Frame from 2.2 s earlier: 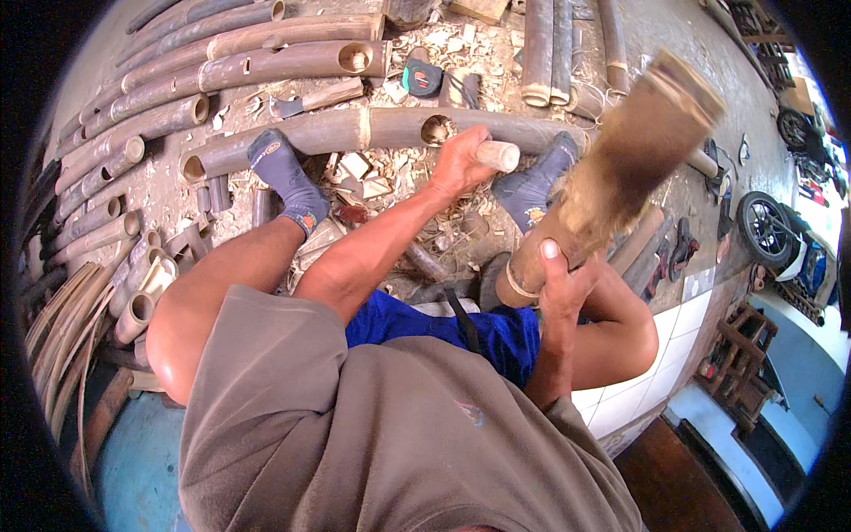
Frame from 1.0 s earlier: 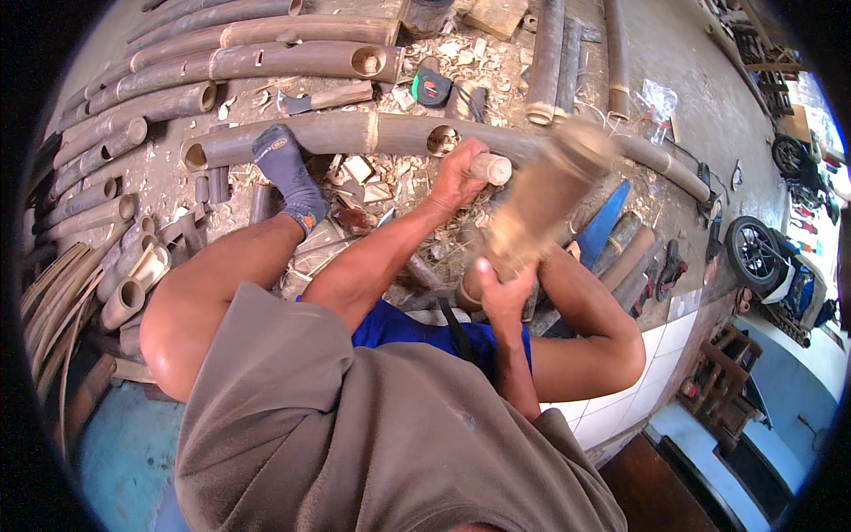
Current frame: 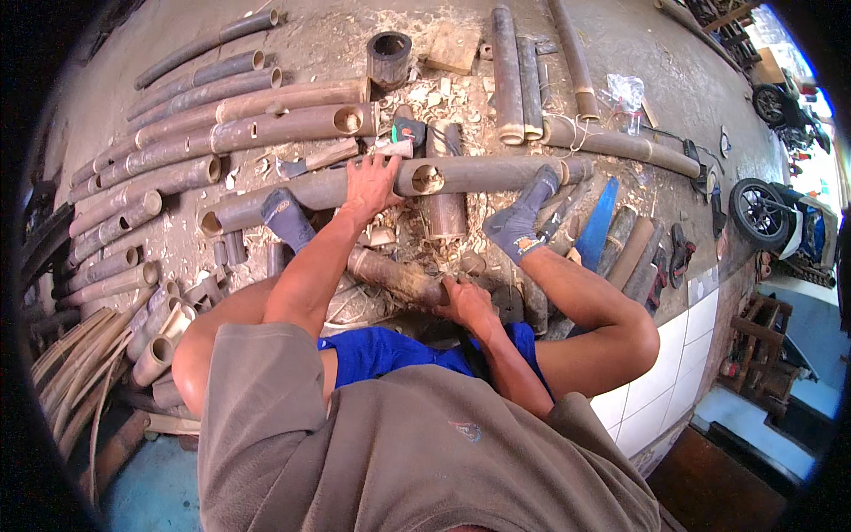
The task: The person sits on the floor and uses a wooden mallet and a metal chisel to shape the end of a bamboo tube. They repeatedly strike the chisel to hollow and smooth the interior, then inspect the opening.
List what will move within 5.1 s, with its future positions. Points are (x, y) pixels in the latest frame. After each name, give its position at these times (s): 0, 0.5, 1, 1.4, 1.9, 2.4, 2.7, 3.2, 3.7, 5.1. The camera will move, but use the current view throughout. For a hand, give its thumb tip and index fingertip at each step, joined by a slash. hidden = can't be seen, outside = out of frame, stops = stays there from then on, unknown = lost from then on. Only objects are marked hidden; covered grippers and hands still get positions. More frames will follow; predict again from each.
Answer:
long bamboo pole with carved holes: (402, 178) (406, 180) (397, 178) (434, 177) (401, 186) stops
short bamboo tube: (507, 73) (507, 73) (501, 66) (487, 105) (375, 99) (405, 90) (435, 106) (469, 133) (481, 139) (435, 98)
left hand: (400, 200)/(395, 160) (404, 208)/(391, 167) (411, 212)/(394, 168) (408, 164)/(394, 146) (367, 44)/(347, 33) (448, 108)/(394, 61) (474, 142)/(424, 85) (501, 168)/(452, 102) (500, 175)/(457, 104) (418, 119)/(408, 101)
right hand: (436, 308)/(446, 282) (450, 247)/(467, 228) (489, 131)/(520, 122) (467, 180)/(454, 181) (451, 288)/(470, 255) (446, 300)/(457, 269) (450, 292)/(462, 257) (623, 82)/(621, 31) (458, 70)/outside (400, 148)/(431, 33)

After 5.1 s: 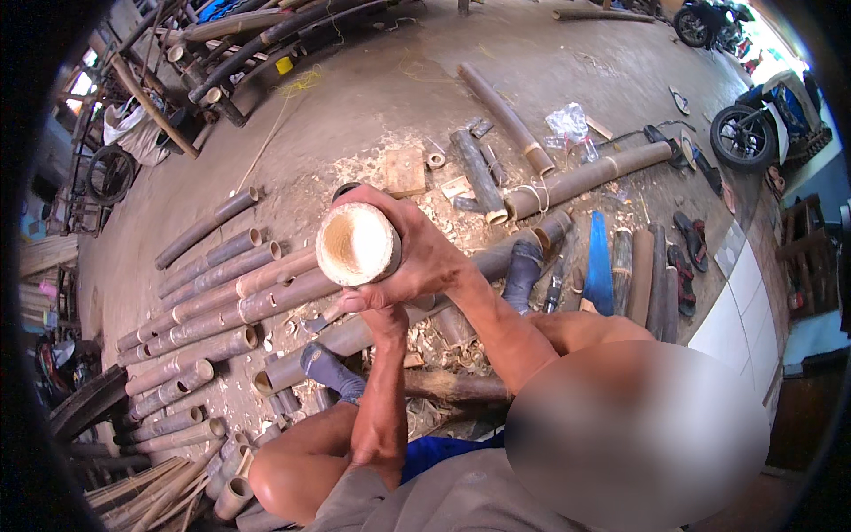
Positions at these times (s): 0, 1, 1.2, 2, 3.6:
wooden mallet club: (445, 386) (445, 386) (445, 386) (445, 386) (763, 296)
short bamboo tube: (368, 255) (453, 233) (329, 265) (438, 224) (436, 241)
left hand: (372, 270)/(367, 252) (429, 256)/(409, 235) (282, 281)/(320, 239) (172, 415)/(183, 362) (244, 443)/(234, 435)
right hand: (343, 313)/(332, 220) (416, 263)/(415, 174) (302, 325)/(319, 219) (436, 286)/(460, 269) (765, 271)/(772, 241)

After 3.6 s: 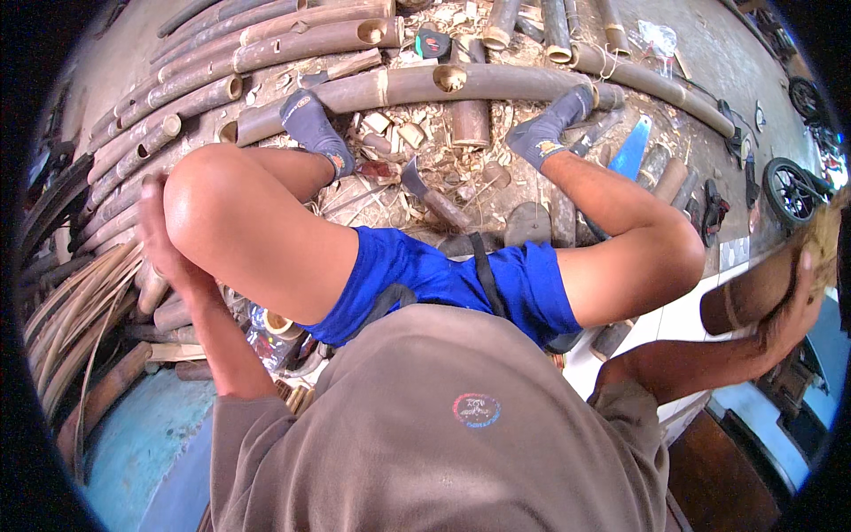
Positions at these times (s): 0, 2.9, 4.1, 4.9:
right hand: (804, 249)/(809, 242) outside unknown

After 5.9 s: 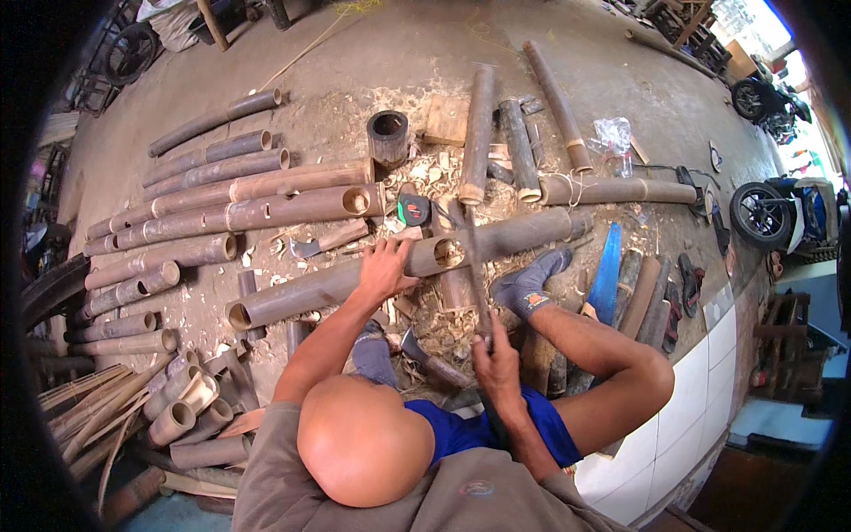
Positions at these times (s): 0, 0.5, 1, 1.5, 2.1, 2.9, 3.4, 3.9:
long metal knife: (477, 282) (450, 269) stops
left hand: (416, 285)/(409, 241) (438, 257)/(414, 246) (439, 258)/(416, 245) (430, 282)/(420, 246) (432, 281)/(422, 248) (438, 256)/(422, 242) (437, 259)/(421, 243) (426, 284)/(420, 244)
right hand: (476, 342)/(491, 313) (460, 340)/(466, 307) (462, 345)/(466, 309) (464, 342)/(467, 306) (467, 343)/(469, 303) (464, 346)/(468, 309) (467, 348)/(469, 311) (461, 339)/(465, 298)

